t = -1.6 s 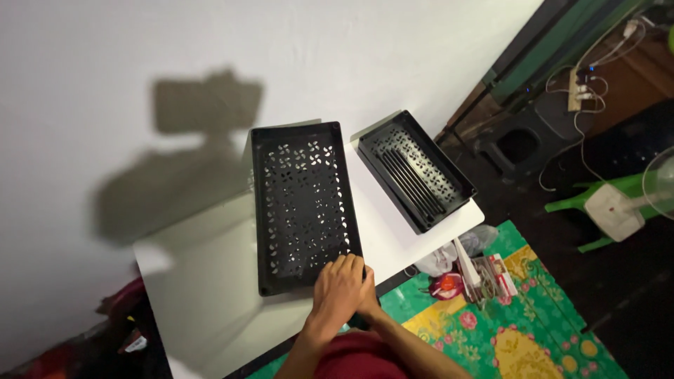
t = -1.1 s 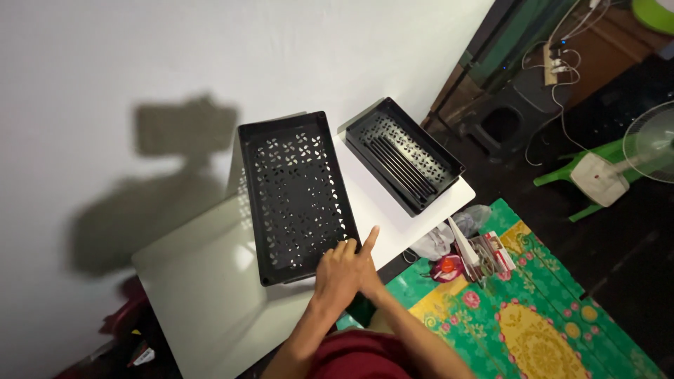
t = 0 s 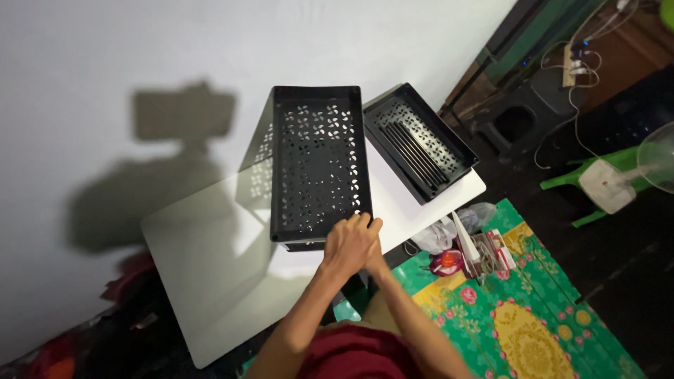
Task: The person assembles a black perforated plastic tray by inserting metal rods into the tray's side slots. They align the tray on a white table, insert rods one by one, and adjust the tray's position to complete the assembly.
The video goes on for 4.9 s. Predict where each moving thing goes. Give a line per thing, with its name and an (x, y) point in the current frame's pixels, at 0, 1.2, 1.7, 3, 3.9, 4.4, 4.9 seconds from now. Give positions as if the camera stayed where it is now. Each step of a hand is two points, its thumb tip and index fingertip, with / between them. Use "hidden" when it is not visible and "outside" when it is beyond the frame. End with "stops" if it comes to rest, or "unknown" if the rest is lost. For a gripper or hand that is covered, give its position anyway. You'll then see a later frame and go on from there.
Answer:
black perforated tray rack: (319, 166) (321, 155) (320, 145) (318, 150) (324, 152) (324, 152) (325, 147)
left hand: (368, 240)/(370, 230) (388, 212)/(385, 206) (383, 194)/(383, 192) (395, 188)/(394, 185) (399, 192)/(394, 187) (396, 193)/(394, 190) (395, 188)/(393, 174)
right hand: (347, 240)/(353, 226) (366, 225)/(359, 213) (355, 204)/(357, 195) (364, 197)/(371, 199) (379, 198)/(376, 194) (383, 203)/(380, 205) (379, 197)/(377, 199)

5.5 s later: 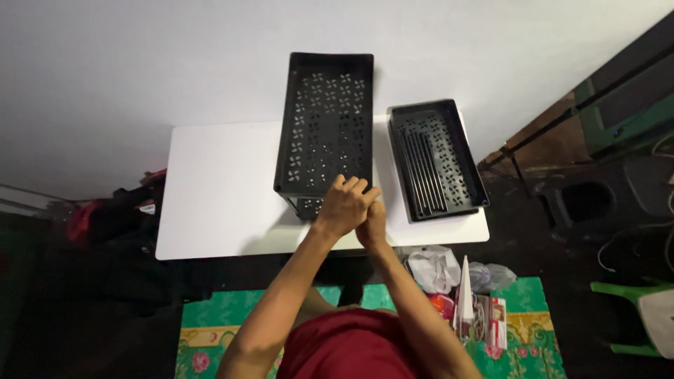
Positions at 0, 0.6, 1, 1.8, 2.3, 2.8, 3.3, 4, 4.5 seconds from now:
right hand: (356, 202)/(356, 203) (354, 203)/(354, 197) (363, 202)/(359, 197) (360, 199)/(357, 193) (355, 204)/(354, 198) (356, 203)/(355, 197) (366, 200)/(365, 195) stops

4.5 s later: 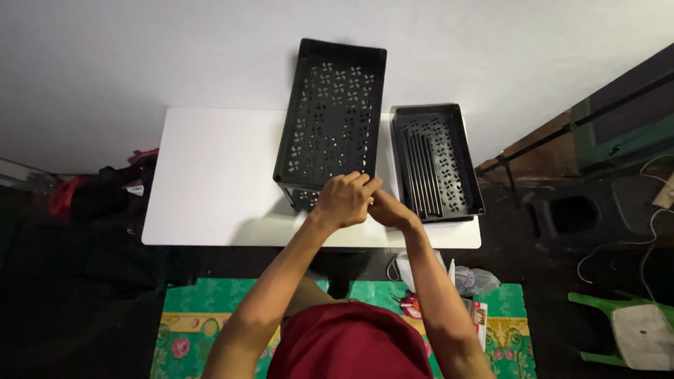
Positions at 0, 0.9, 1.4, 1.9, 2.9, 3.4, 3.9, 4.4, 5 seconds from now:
black perforated tray rack: (333, 119) (331, 119) (333, 122) (332, 125) (333, 122) (328, 119) (331, 126) (324, 122) (311, 121)
left hand: (368, 198)/(373, 186) (375, 196)/(372, 189) (370, 204)/(371, 193) (360, 207)/(371, 197) (371, 200)/(372, 192) (371, 201)/(371, 190) (363, 209)/(363, 202) (353, 202)/(355, 198) (319, 205)/(316, 201)
right hand: (364, 202)/(363, 195) (350, 203)/(352, 201) (363, 205)/(360, 200) (365, 217)/(360, 208) (353, 206)/(359, 200) (364, 205)/(367, 198) (352, 219)/(351, 214) (344, 215)/(344, 210) (316, 218)/(314, 213)

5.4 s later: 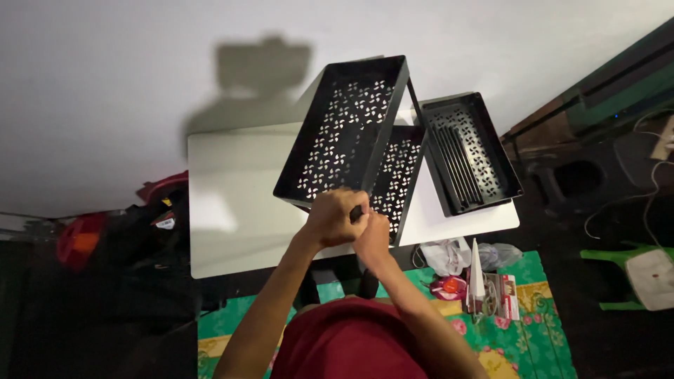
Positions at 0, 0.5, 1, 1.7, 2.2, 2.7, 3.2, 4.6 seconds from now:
black perforated tray rack: (353, 142) (355, 145) (350, 147) (357, 149) (360, 148) (362, 150) (359, 149) (352, 159)
left hand: (365, 216)/(361, 212) (357, 211)/(351, 205) (356, 211)/(347, 206) (363, 217)/(354, 212) (369, 212)/(359, 209) (378, 218)/(370, 213) (386, 214)/(380, 213) (407, 225)/(404, 226)
right hand: (358, 219)/(358, 219) (347, 222)/(348, 224) (344, 226)/(345, 228) (347, 231)/(347, 224) (349, 226)/(351, 226) (361, 235)/(352, 227) (368, 235)/(367, 238) (368, 237)/(373, 233)

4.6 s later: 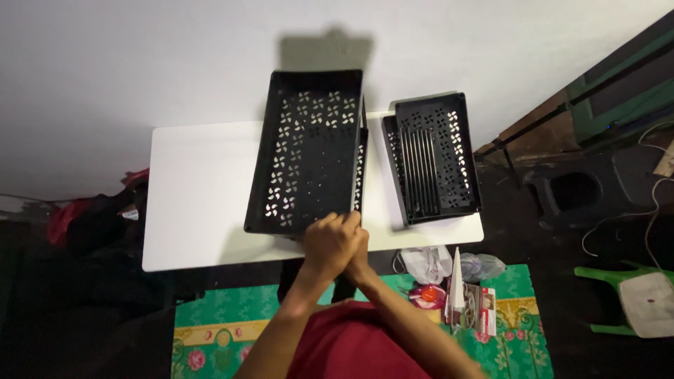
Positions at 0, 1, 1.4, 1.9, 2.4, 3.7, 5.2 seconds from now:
black perforated tray rack: (309, 155) (303, 164) (295, 155) (289, 152) (284, 151) (295, 152) (307, 153)
left hand: (357, 227)/(352, 227) (342, 235)/(336, 236) (332, 229)/(324, 225) (321, 226)/(314, 224) (314, 223)/(307, 225) (337, 220)/(333, 220) (354, 214)/(353, 214)
right hand: (327, 236)/(333, 232) (315, 254)/(319, 237) (309, 242)/(319, 226) (302, 244)/(305, 232) (306, 244)/(305, 230) (333, 252)/(328, 240) (341, 241)/(340, 233)

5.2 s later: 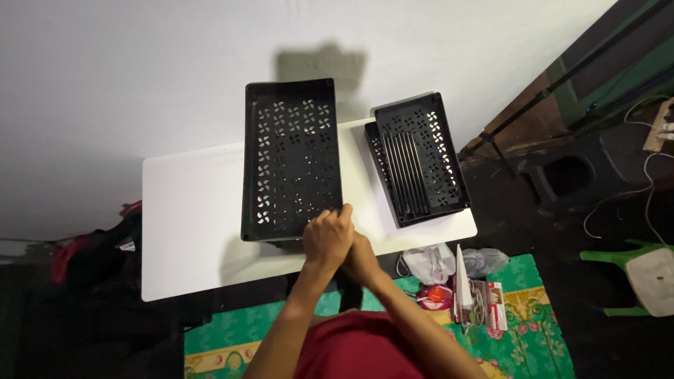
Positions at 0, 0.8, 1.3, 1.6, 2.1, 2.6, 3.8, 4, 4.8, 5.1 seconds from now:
left hand: (345, 217)/(344, 216) (352, 218)/(348, 217) (354, 224)/(348, 216) (343, 236)/(357, 219) (338, 241)/(350, 223) (333, 239)/(341, 217) (322, 236)/(339, 218) stops
right hand: (337, 245)/(335, 237) (346, 234)/(340, 232) (338, 246)/(339, 234) (343, 239)/(340, 233) (341, 240)/(336, 238) (340, 235)/(336, 226) (332, 242)/(332, 231) (335, 242)/(333, 236) (320, 240)/(322, 237) (337, 242)/(338, 232)

